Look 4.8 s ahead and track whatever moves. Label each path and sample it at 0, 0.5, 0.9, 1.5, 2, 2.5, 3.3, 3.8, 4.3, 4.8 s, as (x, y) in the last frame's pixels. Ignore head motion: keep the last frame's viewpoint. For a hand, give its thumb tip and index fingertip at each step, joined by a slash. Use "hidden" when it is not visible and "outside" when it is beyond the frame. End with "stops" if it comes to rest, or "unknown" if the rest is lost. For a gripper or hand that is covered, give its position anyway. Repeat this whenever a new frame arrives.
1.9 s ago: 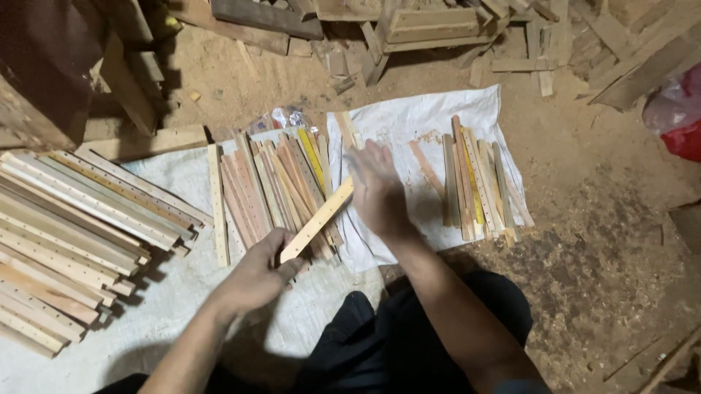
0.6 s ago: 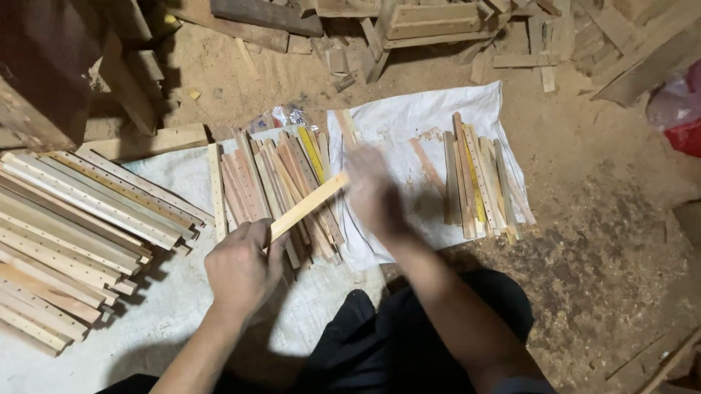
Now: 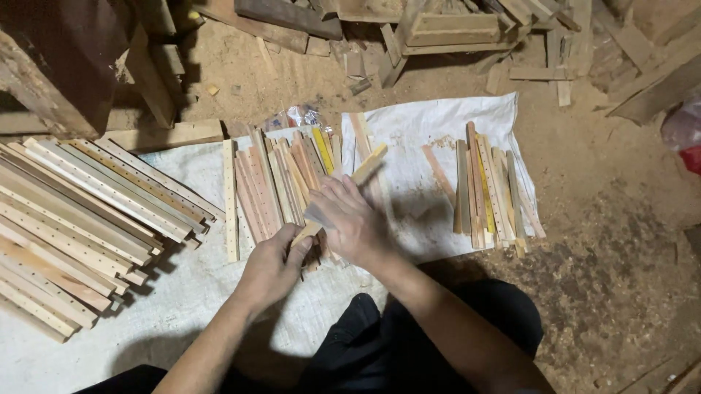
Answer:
pale wooden strip with drilled holes: (329, 206) (320, 219) (324, 227) (322, 206) (326, 212) (317, 211) (325, 227) (229, 232) (319, 240) (317, 228)
piece of sandpaper: (320, 212) (318, 225) (316, 235) (312, 252) (315, 250) (317, 247) (332, 221) (339, 208) (381, 173) hidden
left hand: (313, 243)/(310, 247) (301, 233)/(309, 264) (305, 242)/(302, 274) (298, 230)/(304, 262) (312, 234)/(322, 256) (292, 228)/(313, 253) (298, 234)/(308, 268) (307, 214)/(304, 196) (301, 240)/(331, 264) (314, 251)/(318, 264)
right hand: (320, 190)/(324, 189) (340, 183)/(332, 170) (362, 181)/(359, 165) (315, 241)/(297, 219) (344, 190)/(337, 172) (304, 245)/(306, 219) (363, 183)/(356, 176) (357, 181)/(342, 181) (396, 162)/(376, 166) (355, 176)/(352, 167)

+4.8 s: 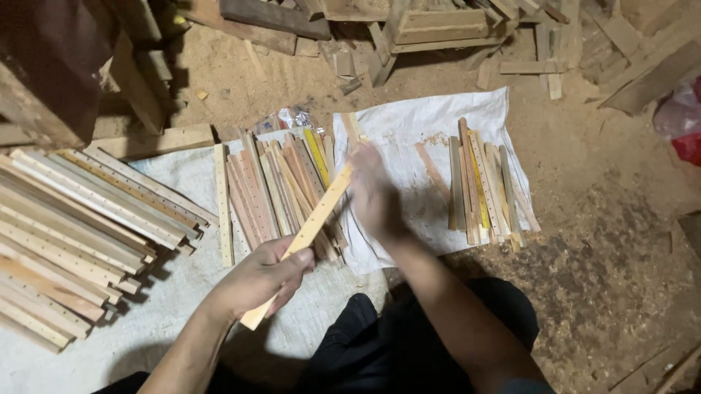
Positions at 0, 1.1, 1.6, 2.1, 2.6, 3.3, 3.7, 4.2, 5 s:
pale wooden strip with drilled holes: (309, 231) (320, 217) (314, 222) (321, 202) (318, 218) (315, 234) (314, 238) (307, 239) (258, 174)
piece of sandpaper: hidden hidden hidden (303, 218) (342, 163) hidden hidden hidden (371, 170)
left hand: (307, 254)/(312, 267) (298, 259)/(289, 239) (297, 258)/(289, 238) (299, 256)/(288, 248) (307, 257)/(305, 247) (297, 237)/(312, 266) (302, 241)/(302, 276) (297, 246)/(296, 279) (287, 224)/(290, 223)
right hand: (345, 176)/(342, 167) (337, 172)/(337, 171) (327, 196)/(319, 188) (305, 218)/(294, 207) (331, 178)/(328, 180) (341, 187)/(326, 170) (342, 178)/(344, 157) (338, 196)/(338, 166) (361, 174)/(353, 173)

